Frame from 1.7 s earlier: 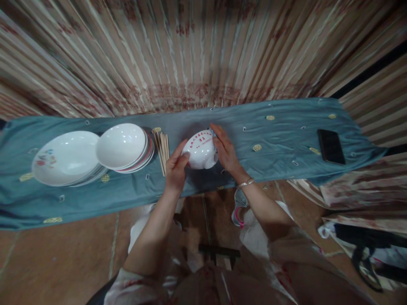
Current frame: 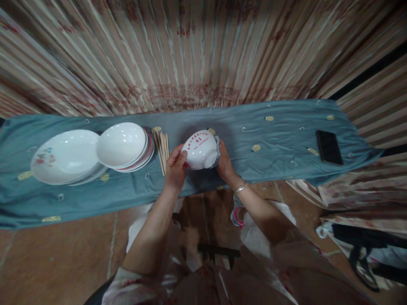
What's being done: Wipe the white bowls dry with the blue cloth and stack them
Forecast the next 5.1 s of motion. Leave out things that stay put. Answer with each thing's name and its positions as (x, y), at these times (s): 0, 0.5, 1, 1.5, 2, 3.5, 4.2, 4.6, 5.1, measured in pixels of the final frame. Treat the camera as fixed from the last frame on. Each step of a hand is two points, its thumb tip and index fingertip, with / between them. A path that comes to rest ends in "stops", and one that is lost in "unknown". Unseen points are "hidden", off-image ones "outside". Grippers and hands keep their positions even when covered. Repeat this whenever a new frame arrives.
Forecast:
white bowl with red floral pattern: (200, 150) (203, 148) (198, 151) (196, 152) (191, 150) (186, 145) (191, 144) (196, 151) (205, 149)
small blue cloth: (218, 148) (219, 138) (210, 139) (210, 140) (210, 149) (191, 155) (195, 148) (196, 140) (212, 129)
left hand: (186, 151)/(187, 147) (191, 153)/(191, 149) (187, 153)/(187, 151) (184, 150)/(185, 156) (177, 149)/(178, 151) (178, 144)/(181, 141) (187, 146)/(188, 147) (194, 149)/(196, 150) (197, 152)/(199, 154)
right hand: (219, 143)/(214, 136) (220, 134)/(214, 129) (211, 136)/(205, 127) (210, 135)/(204, 129) (210, 139)/(205, 133) (189, 163)/(187, 145) (192, 156)/(189, 135) (196, 148)/(190, 129) (211, 127)/(204, 122)

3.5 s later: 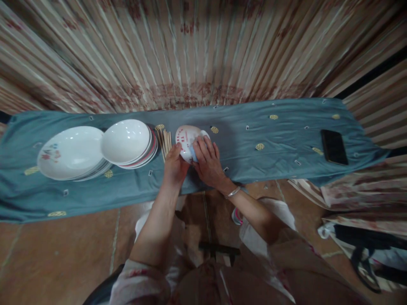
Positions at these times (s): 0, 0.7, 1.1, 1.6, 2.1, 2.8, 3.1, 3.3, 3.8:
white bowl with red floral pattern: (189, 142) (195, 141) (200, 149) (209, 146) (205, 144) (194, 143) (192, 143) (190, 142) (187, 142)
small blue cloth: (195, 152) (198, 146) (200, 138) (216, 126) (219, 142) (212, 155) (209, 156) (205, 156) (198, 155)
left hand: (181, 142)/(185, 138) (192, 143)/(191, 144) (198, 147)/(200, 147) (201, 149)/(203, 152) (196, 145)/(196, 148) (181, 139)/(183, 139) (179, 138)/(182, 135) (177, 136)/(181, 131) (176, 139)/(180, 133)
right hand: (192, 161)/(190, 143) (195, 154)/(193, 132) (200, 145)/(194, 126) (216, 125)/(208, 119) (215, 127)/(207, 129) (212, 136)/(203, 137) unknown

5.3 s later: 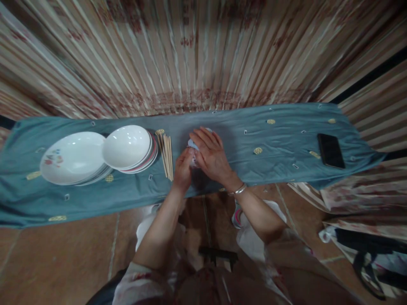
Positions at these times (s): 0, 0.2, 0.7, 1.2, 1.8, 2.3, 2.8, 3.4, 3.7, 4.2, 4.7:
white bowl with red floral pattern: (195, 153) (200, 152) (202, 148) (197, 146) (193, 147) (192, 146) (192, 145) (198, 144) (203, 145) (207, 145) (203, 144)
small blue cloth: (193, 143) (199, 136) (216, 142) (214, 155) (211, 150) (205, 155) (199, 157) (204, 146) (210, 141) (221, 149) (219, 153)
left hand: (192, 145)/(195, 150) (196, 149)/(196, 154) (191, 147)/(191, 154) (184, 143)/(185, 148) (179, 143)/(185, 140) (178, 145)/(182, 138) (182, 143)/(187, 138) (194, 145)/(195, 146) (200, 146)/(200, 148) (201, 146)/(200, 148) (195, 144)/(197, 146)
right hand: (195, 150)/(187, 135) (201, 141)/(193, 129) (215, 134)/(207, 131) (216, 143)/(211, 134) (202, 156)/(213, 140) (195, 164)/(213, 145) (194, 169)/(202, 147) (203, 154)/(202, 135) (211, 145)/(208, 129) (221, 133)/(212, 135) (219, 137)/(212, 142)

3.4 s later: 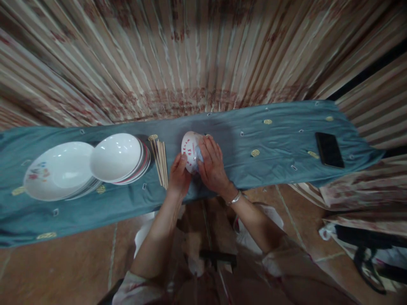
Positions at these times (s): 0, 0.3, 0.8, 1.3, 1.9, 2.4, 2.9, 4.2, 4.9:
white bowl with red floral pattern: (192, 151) (197, 152) (201, 153) (197, 152) (190, 153) (187, 153) (189, 153) (188, 154) (192, 153)
small blue cloth: (199, 152) (205, 147) (217, 154) (215, 158) (205, 164) (204, 161) (214, 150) (205, 156) (207, 158)
left hand: (188, 153)/(189, 153) (193, 154)/(194, 155) (195, 154)/(194, 155) (189, 152)/(191, 153) (179, 149)/(182, 147) (175, 149)/(179, 145) (177, 150)/(181, 146) (177, 150)/(178, 147) (183, 150)/(186, 150)
right hand: (198, 162)/(196, 141) (206, 151)/(202, 135) (216, 138)/(207, 140) (215, 142)/(208, 146) (209, 152)/(203, 146) (201, 163)/(205, 150) (208, 153)/(217, 137) (208, 160)/(201, 152) (206, 156)/(200, 151)

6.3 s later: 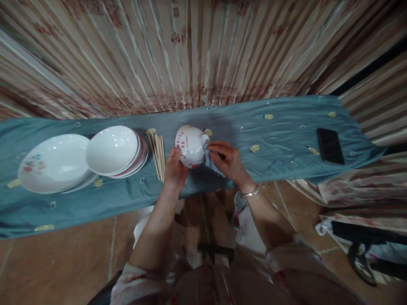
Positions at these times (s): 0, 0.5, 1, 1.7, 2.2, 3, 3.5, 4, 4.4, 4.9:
small blue cloth: (212, 158) (208, 150) (211, 153) (208, 151) (211, 146) (212, 156) (207, 148) (216, 149) (216, 157) (212, 164)
left hand: (180, 143)/(183, 144) (182, 144)/(185, 145) (181, 144)/(184, 144) (182, 144)/(186, 146) (184, 145)/(187, 147) (182, 144)/(186, 145) (187, 145)/(190, 146) (191, 147)/(194, 148) (188, 145)/(191, 146) (186, 145)/(191, 146)
right hand: (210, 153)/(203, 151) (210, 146)/(203, 142) (212, 152)/(206, 150) (210, 149)/(203, 144) (214, 146)/(207, 143) (214, 155)/(207, 154) (209, 151)/(203, 143) (218, 140)/(212, 140) (219, 144)/(214, 151) (216, 152)/(214, 161)

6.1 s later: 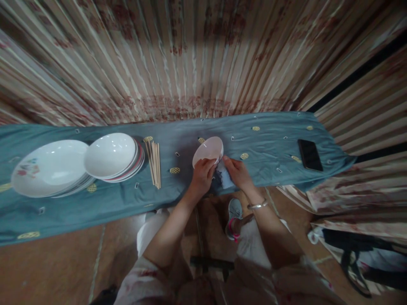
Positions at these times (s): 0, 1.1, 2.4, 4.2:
white bowl with red floral pattern: (208, 153) (237, 138) (245, 125) (237, 130)
small blue cloth: (223, 176) (243, 160) (237, 147) hidden
left hand: (216, 165)/(220, 163) (221, 148)/(217, 139) unknown
right hand: (223, 156)/(229, 172) (241, 147)/(240, 154) (243, 134)/(236, 138) (137, 150)/(135, 150)

